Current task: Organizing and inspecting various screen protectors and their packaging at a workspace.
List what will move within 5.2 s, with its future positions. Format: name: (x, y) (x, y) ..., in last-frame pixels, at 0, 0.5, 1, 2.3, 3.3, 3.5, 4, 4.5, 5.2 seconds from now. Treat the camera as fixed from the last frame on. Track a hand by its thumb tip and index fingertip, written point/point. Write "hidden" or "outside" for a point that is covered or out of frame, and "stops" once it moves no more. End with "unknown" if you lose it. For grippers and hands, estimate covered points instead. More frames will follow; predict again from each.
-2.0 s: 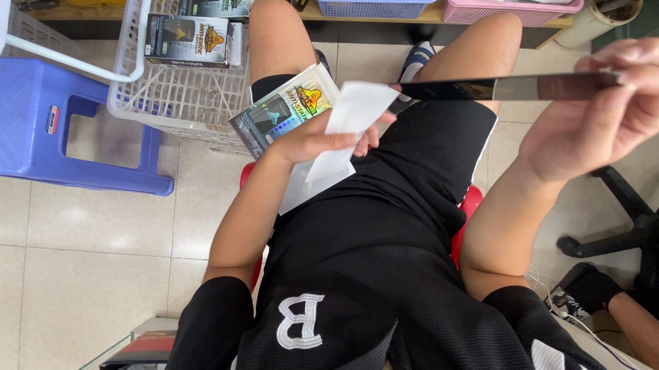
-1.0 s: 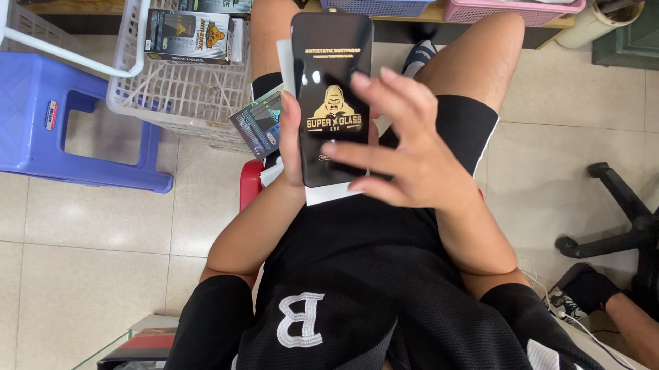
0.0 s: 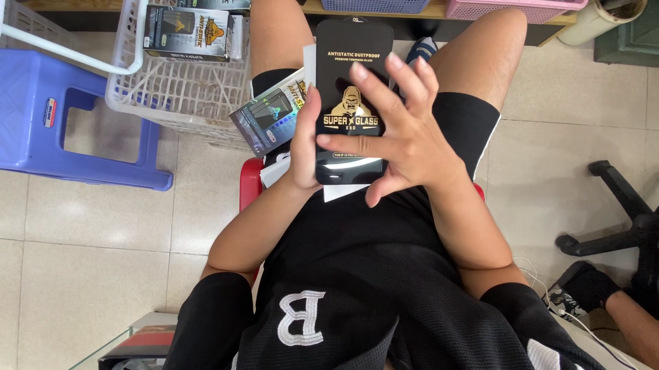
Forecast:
black glass screen protector: (352, 101) (380, 123) (390, 134) (514, 96) (496, 96) (489, 100) (457, 98) (427, 82) (377, 101)
white translucent sleeve: (335, 189) (348, 89) (364, 95) (368, 128) (372, 126) (374, 133) (369, 132) (363, 129) (343, 143)
left hand: (306, 86)/(363, 73) (337, 98)/(405, 114) (355, 106)/(414, 135) (366, 129)/(370, 114) (373, 129)/(371, 117) (376, 131)/(374, 120) (375, 126)/(372, 117) stops
right hand: (369, 211)/(325, 139) (421, 191)/(361, 105) (457, 130)/(413, 47) (577, 100)/(654, 70) (544, 104)/(591, 83) (535, 96)/(591, 65) (473, 113)/(527, 66) (427, 92)/(487, 36) (376, 129)/(386, 97)

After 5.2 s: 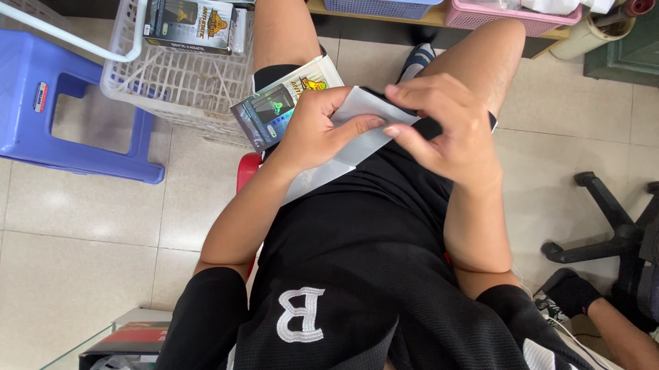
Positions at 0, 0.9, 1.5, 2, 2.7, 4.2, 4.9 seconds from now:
white translucent sleeve: (350, 139) (424, 62) (413, 69) (362, 69) hidden hidden hidden
holographic screen protector box: (276, 105) (299, 101) (319, 69) (332, 80) (297, 87) (295, 103) (295, 103)
black glass screen protector: hidden hidden hidden hidden hidden (405, 130) (405, 145)
white translucent sleeve: (314, 183) (314, 183) (314, 183) (314, 183) (308, 171) (364, 157) (369, 161)
left hand: (379, 125)/(378, 113) (333, 128)/(325, 61) (340, 95)/(317, 18) (344, 108)/(334, 30) (314, 115)/(298, 40) (363, 187)/(395, 162) (368, 193)/(407, 154)
right hand: (384, 126)/(396, 94) (482, 54)/(489, 59) (469, 79)/(484, 58) (419, 104)/(432, 51) (334, 153)/(346, 137) (400, 148)/(409, 137) (420, 140)/(429, 129)

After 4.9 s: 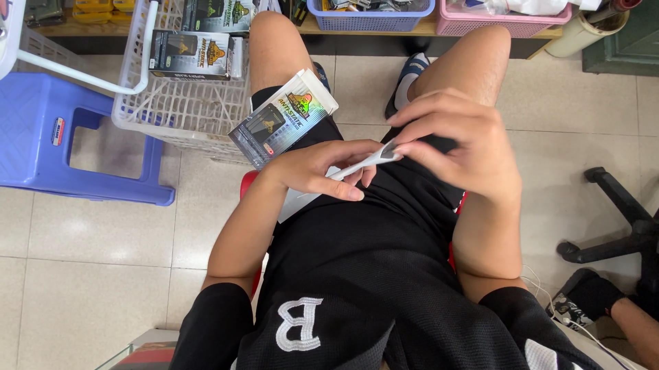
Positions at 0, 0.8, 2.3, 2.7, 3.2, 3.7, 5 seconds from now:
black glass screen protector: (389, 151) (391, 160) (338, 102) (368, 126) (371, 133) (395, 137) (495, 130)
white translucent sleeve: (355, 168) (367, 143) (296, 85) (340, 92) (347, 99) (345, 141) (354, 133)
left hand: (358, 198)/(394, 159) (363, 160)/(408, 152) (298, 99)/(346, 92) (334, 115)/(378, 128) (345, 126)/(388, 148) (365, 143)/(365, 135) (361, 136)/(348, 103)
right hand: (401, 145)/(409, 134) (432, 97)/(434, 99) (347, 197)/(315, 146) (390, 173)/(349, 111) (459, 103)/(409, 56) (399, 133)/(403, 112) (546, 138)/(592, 118)

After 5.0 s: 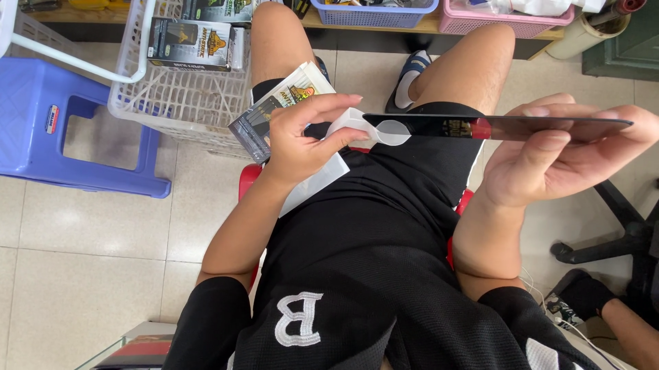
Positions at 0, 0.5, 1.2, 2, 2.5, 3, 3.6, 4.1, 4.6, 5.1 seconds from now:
holographic screen protector box: (272, 111) (272, 111) (272, 111) (272, 111) (272, 111) (290, 108) (309, 85) (311, 90) (319, 94) (296, 91)
black glass screen protector: (499, 127) (488, 111) (425, 118) (378, 109) hidden hidden hidden hidden hidden hidden
white translucent sleeve: (358, 128) (361, 128) (354, 133) (337, 147) (340, 139) (404, 62) (391, 79) (401, 77) (353, 85) hidden
left hand: (364, 132)/(352, 98) (362, 130)/(354, 99) (362, 129)/(357, 112) (362, 135)/(358, 126) (364, 126)/(359, 98) (328, 129)/(313, 67) (336, 107)/(305, 38) (332, 111)/(320, 47) (340, 118)/(328, 48) (318, 117)/(297, 44)
right hand: (551, 137)/(597, 117) (540, 105)/(586, 94) (438, 115)/(495, 104) (382, 118)/(387, 95) (367, 135)/(367, 106) (452, 62)/(462, 59) (444, 89)/(451, 63) (455, 84)/(454, 53) (395, 111)/(400, 64) (320, 168)/(331, 146)

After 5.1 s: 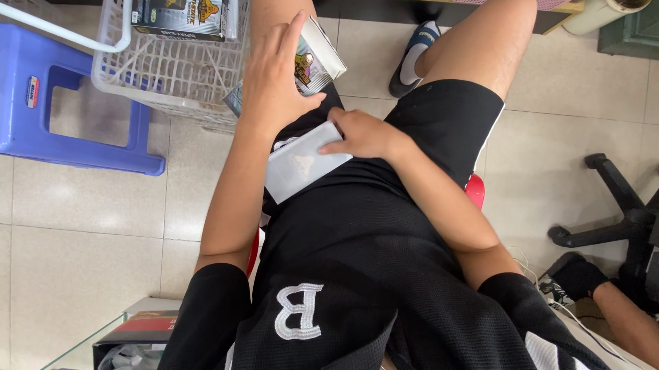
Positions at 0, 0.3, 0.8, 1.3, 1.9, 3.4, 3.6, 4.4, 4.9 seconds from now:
holographic screen protector box: (299, 67) (299, 74) (308, 79) (307, 79) (286, 97) stops
black glass screen protector: hidden hidden hidden hidden hidden hidden hidden (481, 84) (397, 136)
white translucent sleeve: (306, 161) (320, 143) (317, 155) (322, 145) (369, 135) (365, 153) (367, 151) (355, 135) (371, 123)
stack of white sleeved protectors: hidden (309, 141) (308, 152) (298, 186) stops
left hand: (321, 96)/(301, 12) (326, 108)/(297, 18) (333, 103)/(313, 28) (332, 80)/(315, 34) (378, 166)/(410, 124) (376, 164)/(407, 138) (375, 166)/(405, 140) (364, 152)/(398, 125) (357, 132)/(421, 109)
right hand: (322, 151)/(334, 127) (343, 126)/(345, 110) (333, 138)/(340, 118) (340, 126)/(341, 104) (396, 100)/(414, 88) (407, 132)/(418, 122) (404, 133)/(416, 118) (554, 50)/(551, 55) (463, 71)/(460, 70)

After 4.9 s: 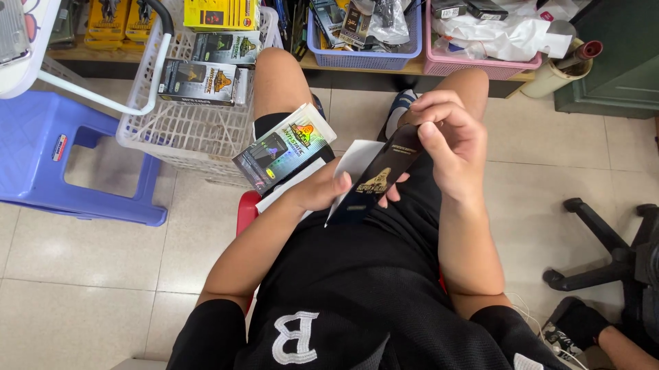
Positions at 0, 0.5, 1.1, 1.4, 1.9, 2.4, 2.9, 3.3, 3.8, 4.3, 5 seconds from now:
black glass screen protector: (377, 177) (331, 127) (350, 144) (363, 158) (375, 168) (440, 151) (464, 148) (460, 141) (449, 146) (413, 144) (399, 135)
white translucent sleeve: (353, 164) (290, 110) (314, 118) (334, 125) (350, 141) (345, 161) (357, 167) (356, 163) (357, 166) (348, 157) (342, 161)
left hand: (343, 172)/(396, 156) (296, 127)/(356, 129) (313, 135)/(351, 137) (336, 142)/(376, 155) (350, 156)/(387, 160) (351, 161)/(357, 151) (356, 167)/(353, 156) (356, 165)/(355, 152) (355, 164)/(351, 151) (353, 155)/(350, 145) (356, 170)/(354, 157)
right hand: (423, 126)/(421, 125) (356, 207)/(338, 168) (362, 218)/(326, 172) (403, 180)/(358, 130) (402, 144)/(400, 110) (475, 140)/(510, 128) (513, 150)/(557, 133) (507, 138)/(544, 126) (490, 139)/(548, 124) (435, 146)/(486, 138) (408, 140)/(447, 121)

